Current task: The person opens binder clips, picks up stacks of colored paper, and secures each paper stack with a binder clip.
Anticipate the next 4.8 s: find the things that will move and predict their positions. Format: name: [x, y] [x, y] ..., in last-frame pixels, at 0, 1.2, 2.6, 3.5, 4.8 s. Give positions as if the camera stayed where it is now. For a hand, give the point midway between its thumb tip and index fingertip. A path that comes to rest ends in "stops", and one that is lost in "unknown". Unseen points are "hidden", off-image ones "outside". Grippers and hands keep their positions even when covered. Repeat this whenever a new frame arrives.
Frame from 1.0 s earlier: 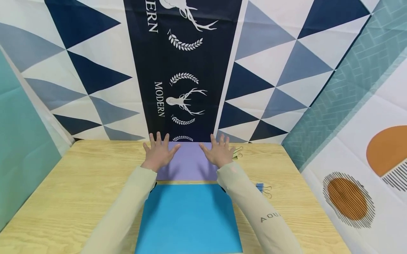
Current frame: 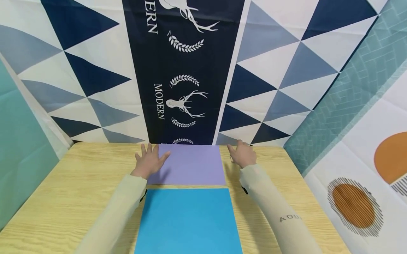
pale yellow-green binder clip: hidden [234, 156] [233, 156] [229, 155] [219, 153]
left hand: [169, 148] [170, 152] [173, 153] [177, 152] [180, 152]
right hand: [240, 144] [252, 151] [247, 150] [244, 149] [234, 147]

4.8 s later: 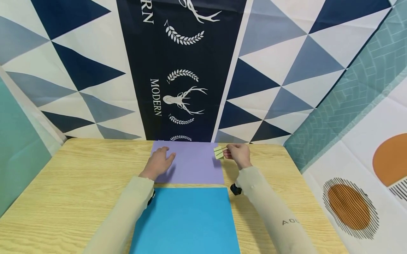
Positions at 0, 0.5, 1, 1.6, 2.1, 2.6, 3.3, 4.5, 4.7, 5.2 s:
pale yellow-green binder clip: [219, 152] [215, 153] [210, 154] [205, 155] [204, 155] [200, 157] [196, 158] [192, 159] stops
left hand: [178, 151] [179, 151] [181, 152] [185, 152] [188, 153] [192, 154] [196, 156] stops
right hand: [234, 146] [229, 147] [225, 148] [221, 148] [219, 149] [215, 150] [212, 151] [208, 153] [208, 153] [213, 151]

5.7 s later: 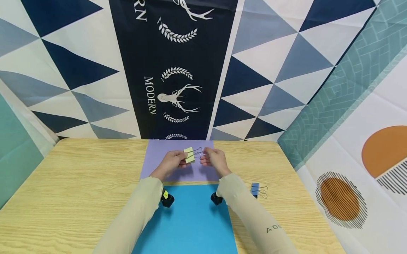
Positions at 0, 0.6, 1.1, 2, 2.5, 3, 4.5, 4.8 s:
pale yellow-green binder clip: [189, 155] [190, 155] [190, 156] [190, 157] [192, 157] [194, 158] [208, 155] [211, 155]
left hand: [194, 155] [195, 156] [196, 156] [195, 157] [195, 157] [189, 155] [164, 153] [162, 153]
right hand: [211, 150] [207, 150] [204, 151] [204, 154] [205, 155] [207, 155] [220, 153] [223, 153]

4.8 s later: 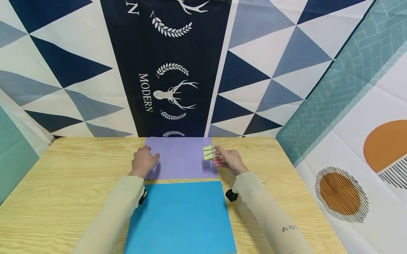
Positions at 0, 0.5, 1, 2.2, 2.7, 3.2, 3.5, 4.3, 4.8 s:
pale yellow-green binder clip: [209, 152] [215, 152] [219, 151] [221, 153] stops
purple paper stack: [178, 157] [178, 157] [178, 157] [178, 157] [182, 152] [181, 152] [181, 153] [184, 152] [183, 146]
right hand: [221, 150] [227, 150] [231, 150] [233, 151] stops

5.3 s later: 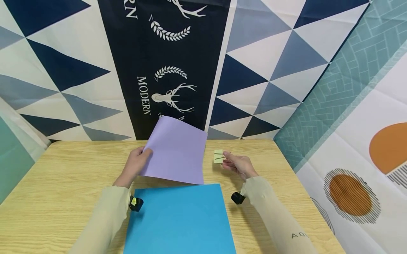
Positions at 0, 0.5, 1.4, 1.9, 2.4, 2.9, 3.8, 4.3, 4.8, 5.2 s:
pale yellow-green binder clip: [219, 156] [219, 152] [218, 151] [217, 150] [217, 150] [218, 149] [219, 147] [222, 149] [219, 151] [217, 151]
purple paper stack: [177, 150] [179, 149] [181, 152] [183, 153] [184, 154] [185, 154] [184, 153] [181, 156] [181, 161] [180, 161]
left hand: [158, 150] [156, 149] [158, 151] [160, 151] [161, 152] [163, 152] [157, 151] [151, 153] [151, 157] [151, 159]
right hand: [231, 154] [232, 152] [230, 150] [230, 150] [229, 149] [229, 149] [231, 145] [234, 147] [231, 149] [229, 150]

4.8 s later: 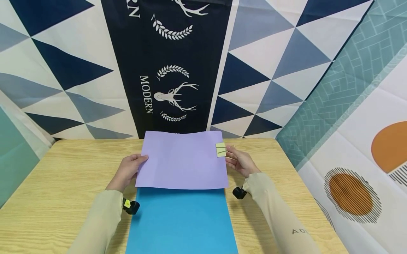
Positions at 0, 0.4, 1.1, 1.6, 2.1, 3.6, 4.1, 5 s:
left hand: [153, 156] [153, 158] [152, 160] [151, 158] [150, 161] [152, 165] stops

